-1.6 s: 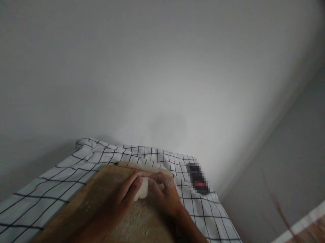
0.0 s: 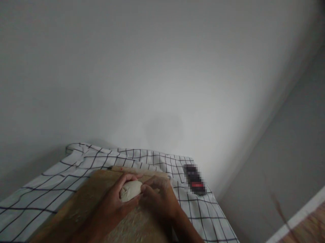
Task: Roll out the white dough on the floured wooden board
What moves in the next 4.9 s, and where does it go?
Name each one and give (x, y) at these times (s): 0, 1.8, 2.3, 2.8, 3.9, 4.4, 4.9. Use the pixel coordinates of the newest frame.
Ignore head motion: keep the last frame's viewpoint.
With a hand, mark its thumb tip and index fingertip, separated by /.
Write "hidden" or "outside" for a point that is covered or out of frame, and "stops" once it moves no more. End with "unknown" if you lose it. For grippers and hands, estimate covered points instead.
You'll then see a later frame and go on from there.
left hand: (143, 190)/(139, 180) (143, 201)/(141, 197) (144, 201)/(142, 202) (135, 172)/(141, 177) unknown
right hand: (143, 187)/(142, 191) (138, 202)/(142, 173) unknown

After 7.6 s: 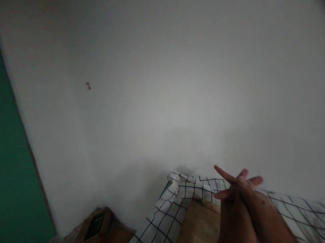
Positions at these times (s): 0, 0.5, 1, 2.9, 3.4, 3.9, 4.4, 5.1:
white dough: hidden (248, 218) (260, 214) (261, 234) outside outside outside outside

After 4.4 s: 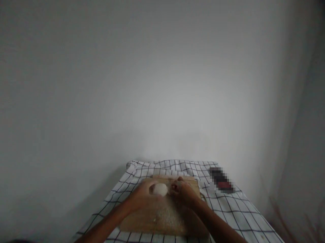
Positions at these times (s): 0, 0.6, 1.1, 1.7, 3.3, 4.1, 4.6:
white dough: (160, 190) (167, 192) (173, 194) (174, 194) (178, 194) stops
wooden rolling pin: (174, 177) (174, 177) (174, 177) (173, 176) (197, 167) (193, 168) (196, 167)
right hand: (173, 191)/(173, 191) (181, 188)/(175, 188) (182, 172)/(180, 173) (176, 177)/(178, 178) (194, 172)/(196, 176) (192, 175)/(194, 177) (194, 173)/(195, 176)

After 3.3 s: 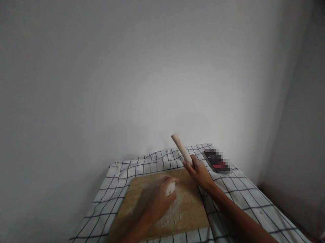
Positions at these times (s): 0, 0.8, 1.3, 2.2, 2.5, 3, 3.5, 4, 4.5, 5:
white dough: (171, 188) (171, 186) (171, 188) (170, 192) (177, 185) (172, 179) (166, 183) (166, 185) (166, 188) (166, 190)
left hand: (172, 192)/(179, 182) (176, 184)/(178, 177) unknown

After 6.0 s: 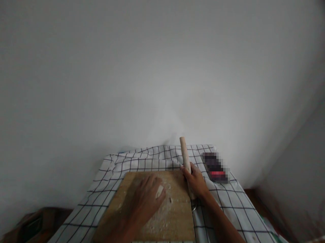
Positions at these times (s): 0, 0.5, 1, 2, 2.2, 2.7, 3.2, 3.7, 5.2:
white dough: (159, 191) (162, 186) (163, 192) (161, 193) (160, 196) (160, 196) (158, 188) (156, 189) (156, 200)
wooden rolling pin: (187, 167) (187, 167) (188, 167) (189, 167) (189, 166) (193, 163) (187, 165) (178, 164) (179, 170)
left hand: (162, 188)/(162, 185) (166, 182)/(167, 185) (168, 191)/(167, 191) (152, 202)/(166, 186) (146, 212)/(165, 190) (162, 210)/(165, 180) (151, 196)/(160, 177) (146, 192)/(157, 181) (156, 182)/(161, 181)
right hand: (183, 167)/(184, 172) (183, 167)/(184, 172) (183, 168)/(184, 172) (184, 167)/(185, 172) (184, 167)/(185, 172) (187, 164)/(188, 167) (184, 174)/(185, 172) (175, 170)/(177, 170) (178, 174)/(184, 177)

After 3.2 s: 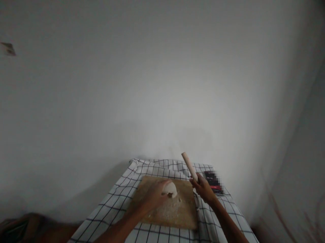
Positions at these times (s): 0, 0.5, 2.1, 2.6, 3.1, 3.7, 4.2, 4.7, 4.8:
white dough: (170, 190) (168, 190) (169, 197) (166, 195) stops
wooden rolling pin: (193, 173) (187, 172) (186, 179) (171, 188) (166, 193) (167, 194) (166, 201) (166, 194) (167, 192)
left hand: (164, 195)/(172, 182) (161, 191)/(170, 184) (171, 182)/(174, 183) (165, 172)/(167, 176) (162, 180)/(165, 177) (164, 180)/(166, 180) (163, 194)/(164, 179) unknown
right hand: (192, 179)/(192, 179) (185, 176)/(186, 177) (186, 181)/(189, 185) (175, 190)/(181, 192) (169, 185)/(171, 188) (175, 185)/(173, 185) (175, 199)/(174, 189) (174, 185)/(172, 182) (174, 180)/(172, 179)

